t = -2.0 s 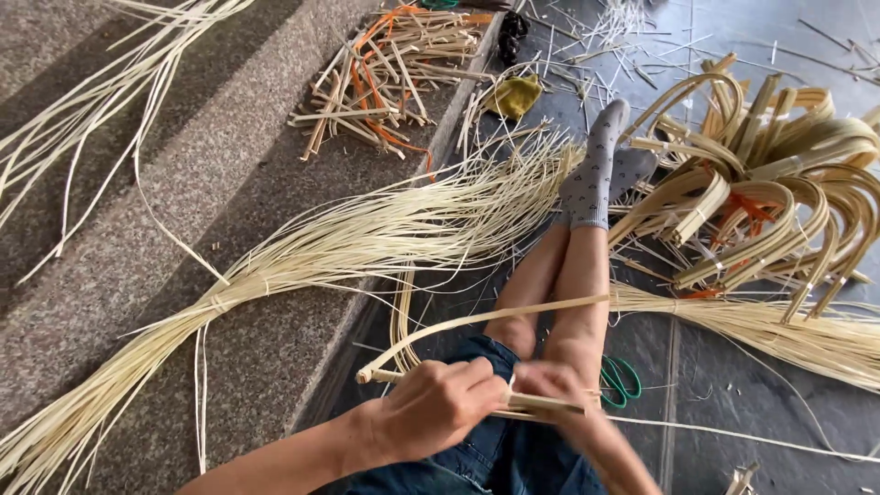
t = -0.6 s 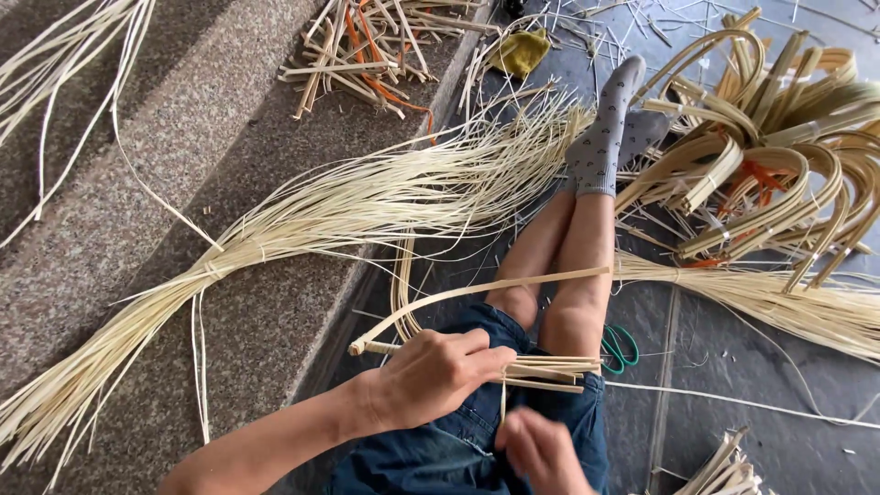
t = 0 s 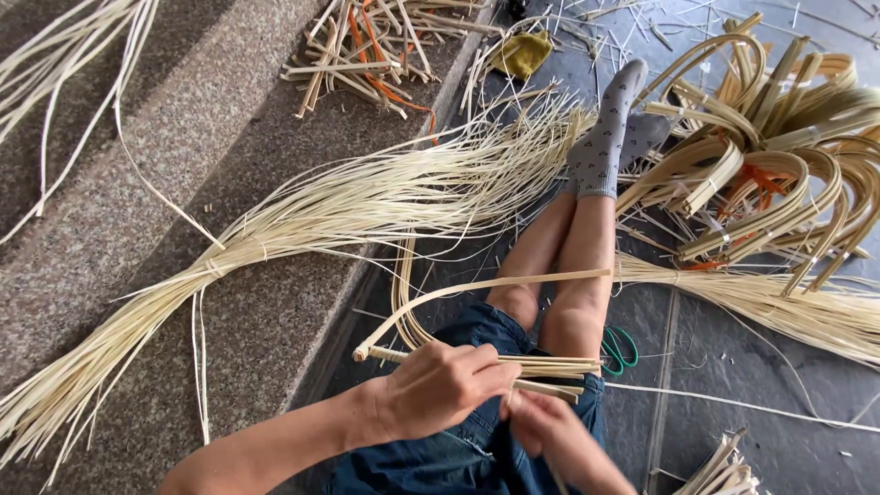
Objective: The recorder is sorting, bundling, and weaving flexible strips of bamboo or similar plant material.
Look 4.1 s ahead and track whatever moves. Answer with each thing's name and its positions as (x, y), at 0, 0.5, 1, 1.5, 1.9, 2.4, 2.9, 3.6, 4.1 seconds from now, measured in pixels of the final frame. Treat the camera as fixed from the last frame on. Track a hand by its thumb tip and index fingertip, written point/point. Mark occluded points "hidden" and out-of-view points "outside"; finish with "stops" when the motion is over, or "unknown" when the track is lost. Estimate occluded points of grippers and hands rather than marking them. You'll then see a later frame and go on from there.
short flat binding strip: (513, 392) (532, 381) (526, 401) (530, 371) (537, 358) (534, 394) (509, 407) (519, 394) (513, 410)
left hand: (506, 397)/(502, 382) (514, 412)/(498, 403) (502, 381)/(503, 367) (511, 411)/(494, 399) (517, 404)/(507, 392) (505, 381)/(506, 369) stops
right hand: (516, 392)/(509, 414) (562, 345)/(560, 341) (539, 436)/(527, 429) (549, 360)/(542, 375) (557, 328)/(549, 327) (548, 410)/(528, 415) (515, 436)/(503, 450) (529, 420)/(512, 427) (517, 436)/(506, 455)

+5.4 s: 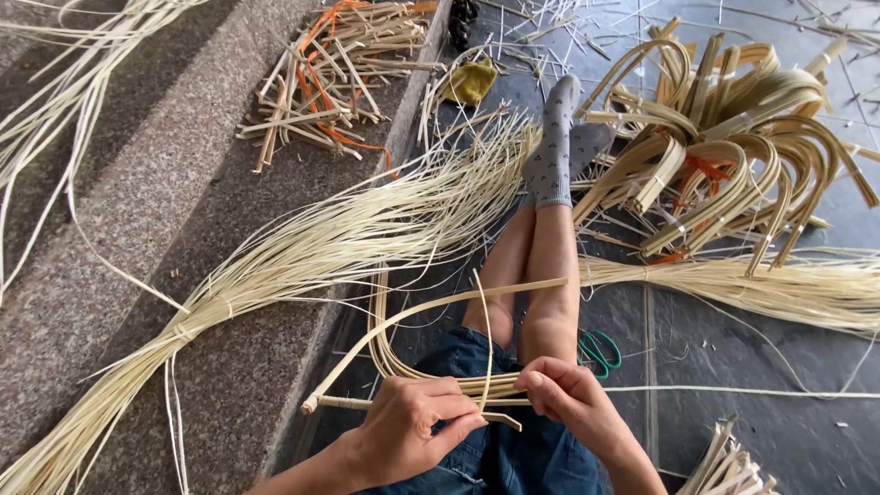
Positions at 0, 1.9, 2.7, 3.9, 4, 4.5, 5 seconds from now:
curved rattan frame with crossbar: (377, 330) hidden (401, 332) (420, 316) (412, 320) (410, 317) (379, 327)
short flat binding strip: (490, 341) hidden (485, 336) (430, 319) (455, 316) (493, 329) (510, 355)
long thin pale binding strip: (736, 391) (754, 370) (663, 337) (698, 398) (722, 407) (697, 412) (678, 442)
right hand: (532, 371)/(519, 386) (695, 364)/(690, 364) (625, 365)/(605, 355) (818, 396)/(815, 387) (833, 403)/(825, 397) (570, 426)/(570, 393) (555, 440)/(548, 419)

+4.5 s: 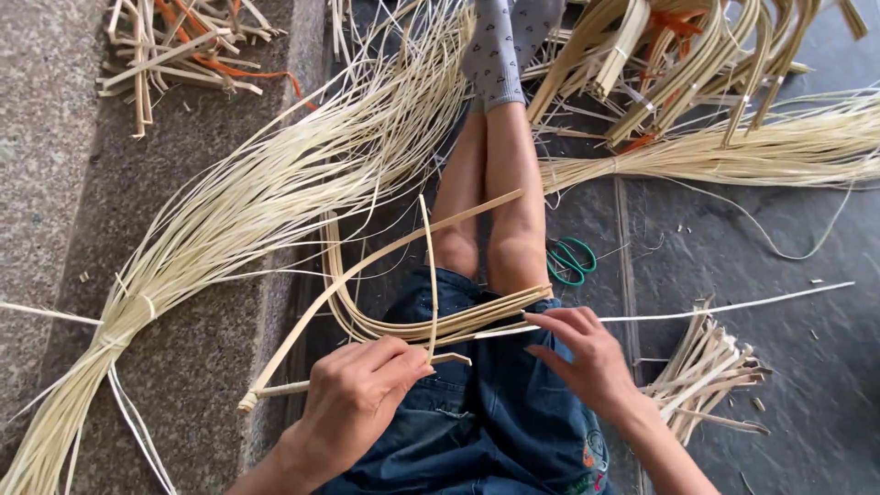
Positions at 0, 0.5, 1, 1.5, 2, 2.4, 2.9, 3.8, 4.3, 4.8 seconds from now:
curved rattan frame with crossbar: (334, 286) (303, 301) (293, 309) (288, 314) (272, 319) (293, 310) (290, 309) (298, 292) (301, 297) (305, 289)
short flat binding strip: (433, 279) (455, 305) (493, 325) (514, 402) (431, 374) (448, 375) (445, 373) (469, 347) (449, 330) (462, 294)
long thin pale binding strip: (660, 316) (636, 349) (585, 296) (559, 338) (625, 341) (604, 347) (586, 350) (579, 354) (594, 337) (618, 357)
left hand: (431, 375)/(426, 360) (431, 397)/(421, 374) (444, 420)/(431, 394) (439, 420)/(431, 401) (436, 422)/(423, 393) (451, 432)/(433, 399) (452, 433)/(434, 425) (443, 405)/(435, 403) (439, 398)/(434, 397) (440, 398)/(438, 391)
right hand: (535, 352)/(532, 320) (521, 369)/(512, 350) (500, 403)/(485, 385) (511, 423)/(508, 411) (536, 373)/(515, 362) (503, 402)/(486, 384) (499, 415)/(480, 405) (470, 372)/(470, 394) (493, 359)/(476, 375) (491, 383)/(482, 383)

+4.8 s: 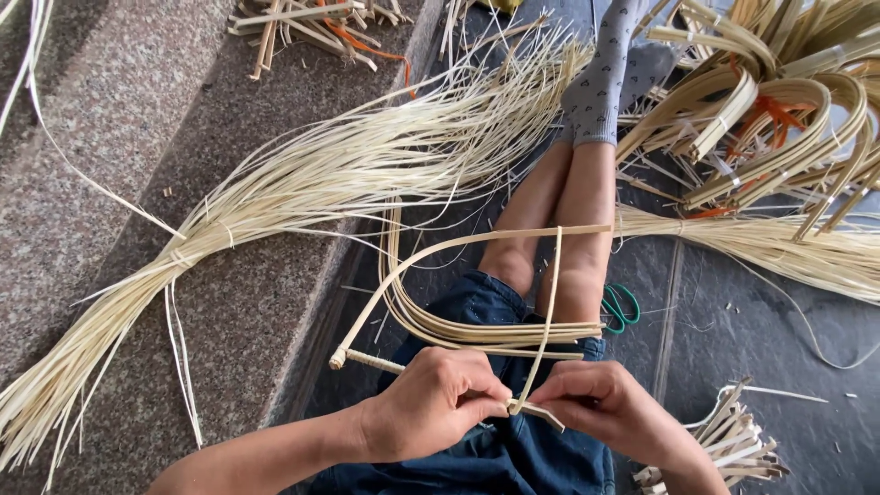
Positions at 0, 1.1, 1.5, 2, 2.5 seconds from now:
curved rattan frame with crossbar: (396, 272) (378, 282) (376, 294) (390, 293) (405, 287)
short flat binding strip: (550, 319) (550, 324) (552, 389) (541, 430) (550, 424)
long thin pale binding strip: (694, 424) (691, 395) (666, 364) (667, 368) (677, 375)
left hand: (506, 412)/(505, 404) (508, 397)/(502, 392) (504, 367)/(504, 361) (512, 360)/(514, 353) (517, 360)/(524, 354)
right hand: (545, 412)/(535, 410) (546, 345)/(544, 344) (535, 399)/(535, 387) (560, 364)/(557, 348) (571, 365)/(567, 355)

